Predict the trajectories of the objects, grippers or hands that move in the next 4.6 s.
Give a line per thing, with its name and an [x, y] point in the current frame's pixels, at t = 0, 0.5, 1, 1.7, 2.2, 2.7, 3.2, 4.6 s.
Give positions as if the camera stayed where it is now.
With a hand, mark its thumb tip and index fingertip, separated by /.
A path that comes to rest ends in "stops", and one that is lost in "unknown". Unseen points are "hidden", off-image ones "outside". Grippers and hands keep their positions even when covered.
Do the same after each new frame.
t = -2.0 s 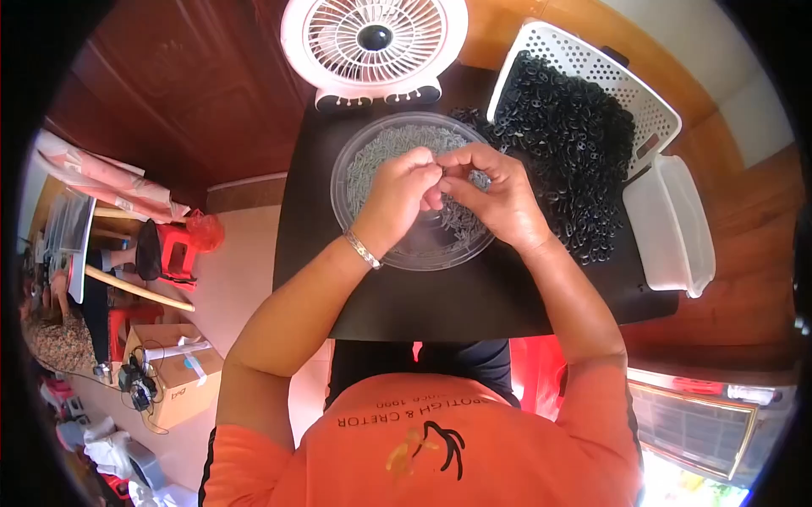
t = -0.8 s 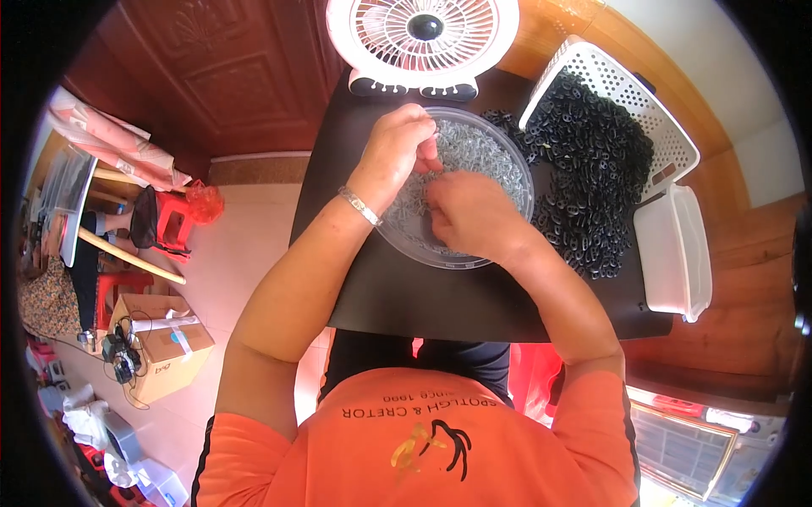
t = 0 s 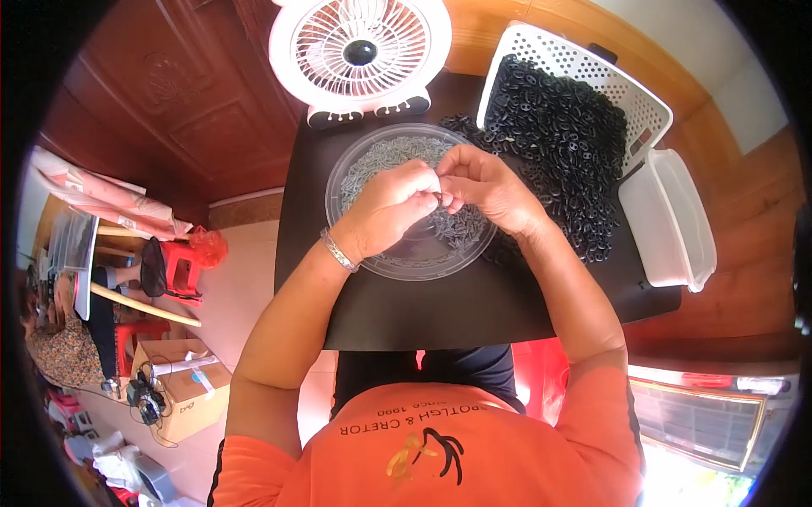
small black plastic clip half: [439, 198] [421, 175] [423, 178] [429, 184] [426, 180] [425, 177] [426, 177] [419, 172]
small metal spring: [441, 194] [434, 178] [433, 181] [435, 185] [430, 184] [429, 181] [431, 180] [424, 173]
left hand: [430, 201]/[429, 201] [415, 174]/[420, 183] [420, 183]/[416, 193] [428, 189]/[419, 196] [420, 182]/[417, 195] [420, 178]/[419, 189] stops

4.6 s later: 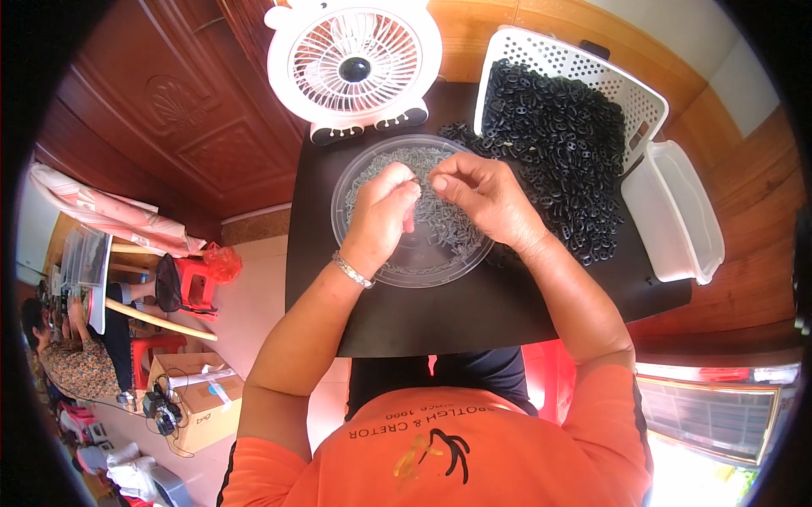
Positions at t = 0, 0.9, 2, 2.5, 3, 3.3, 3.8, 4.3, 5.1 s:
small black plastic clip half: hidden hidden hidden hidden [463, 161] [435, 184] [435, 181] [435, 178] [423, 183]
left hand: [414, 186]/[416, 198] [405, 182]/[406, 192] [399, 179]/[403, 187] [400, 177]/[405, 187] [415, 184]/[423, 192] [414, 183]/[421, 189] [413, 182]/[417, 192] [415, 188]/[420, 197] [413, 190]/[419, 198]
right hand: [438, 181]/[437, 186] [516, 142]/[513, 139] [528, 158]/[525, 155] [515, 158]/[512, 156] [471, 166]/[463, 152] [446, 184]/[433, 171] unknown

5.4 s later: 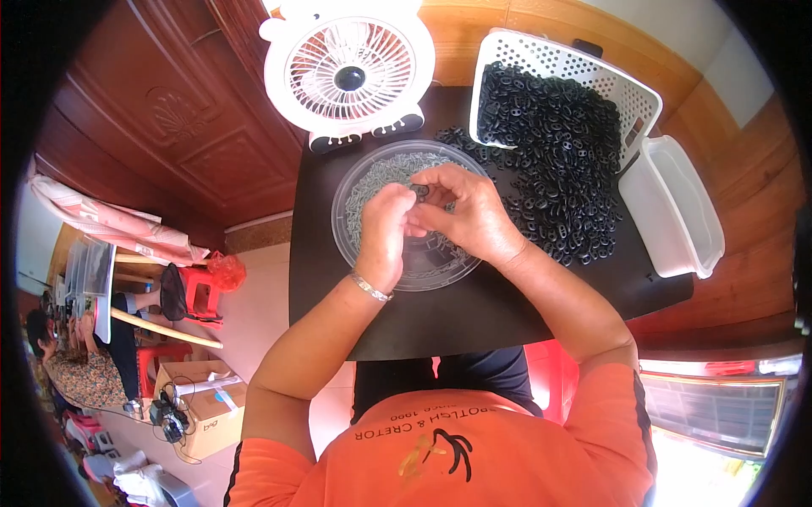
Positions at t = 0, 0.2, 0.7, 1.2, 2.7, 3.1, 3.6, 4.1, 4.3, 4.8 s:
right hand: [420, 210]/[420, 182] [421, 214]/[416, 188] [418, 216]/[419, 184] [419, 219]/[419, 194] [529, 160]/[527, 162] [510, 170]/[506, 161] [501, 169]/[504, 163] [499, 166]/[505, 159] [504, 158]/[502, 155] [494, 145]/[488, 138]

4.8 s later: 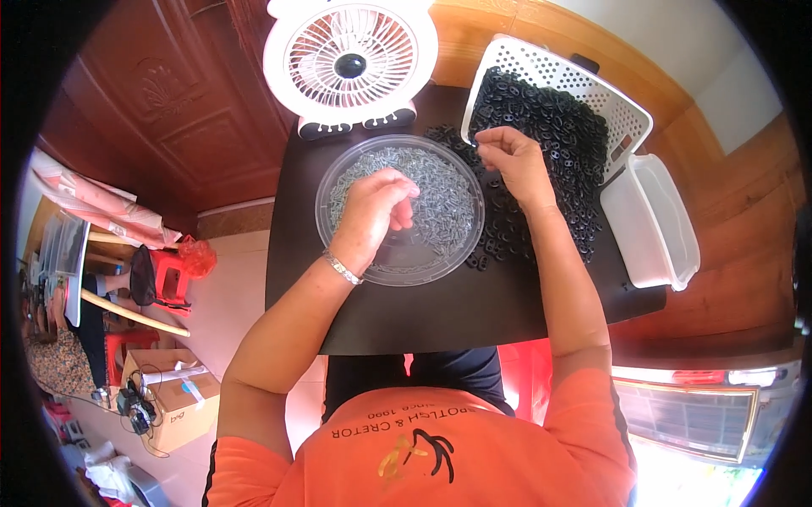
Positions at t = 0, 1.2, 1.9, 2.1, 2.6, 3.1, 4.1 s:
small black plastic clip half: [477, 143] [411, 181] [397, 176] [375, 166] [382, 168] [382, 170] [413, 185]
left hand: [403, 185]/[415, 194] [405, 182]/[411, 193] [389, 173]/[394, 183] [369, 163]/[373, 171] [375, 168]/[381, 174] [375, 167]/[380, 174] [404, 183]/[411, 194]
right hand: [484, 148]/[479, 140] [417, 189]/[414, 184] [416, 195]/[420, 184] [416, 235]/[418, 226] [413, 237]/[410, 234] [410, 241]/[407, 236] [423, 172]/[416, 180]

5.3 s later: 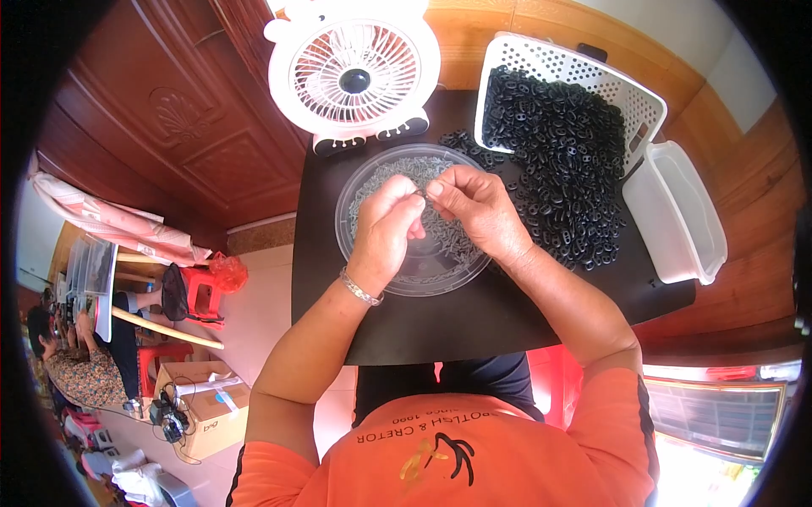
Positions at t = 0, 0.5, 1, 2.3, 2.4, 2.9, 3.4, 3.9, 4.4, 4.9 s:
small black plastic clip half: hidden [421, 195] [421, 198] [403, 191] [406, 192] [408, 190] [415, 195] [414, 197] [408, 192] [417, 194]
right hand: [431, 187]/[436, 200] [429, 189]/[435, 200] [431, 192]/[435, 205] [528, 174]/[526, 165] [527, 179]/[524, 170] [516, 186]/[517, 178] [438, 197]/[432, 188] [433, 198]/[423, 190] [437, 195]/[434, 189] [443, 186]/[440, 177]

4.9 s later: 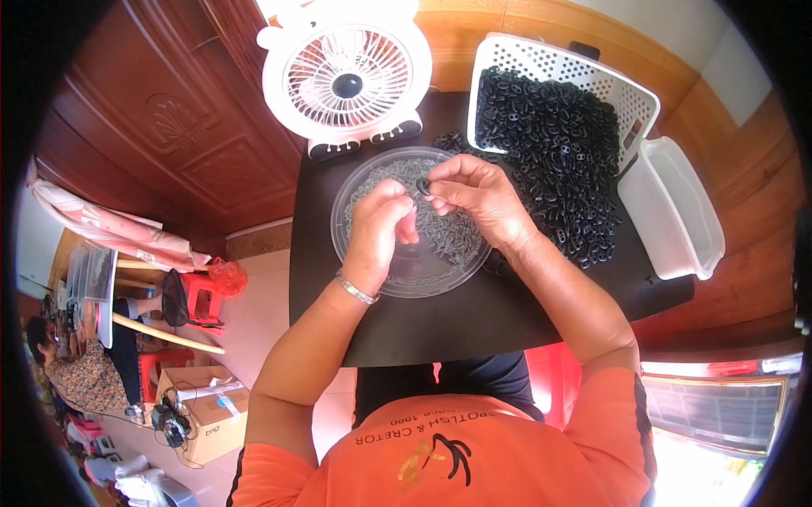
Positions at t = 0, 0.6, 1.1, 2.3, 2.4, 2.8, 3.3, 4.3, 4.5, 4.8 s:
small black plastic clip half: [410, 196] [412, 198] [413, 201] [415, 204] [413, 205] [418, 210] [413, 213] hidden hidden hidden
small black plastic clip half: [424, 186] [422, 187] [415, 194] [418, 201] [417, 202] [421, 206] [419, 211] hidden hidden hidden
right hand: [436, 188]/[432, 179] [432, 192]/[429, 183] [425, 199]/[420, 188] [412, 223]/[415, 191] [413, 223]/[415, 192] [419, 220]/[415, 201] [418, 220]/[415, 210] [509, 165]/[509, 161] [510, 164]/[511, 160] [496, 176]/[495, 171]

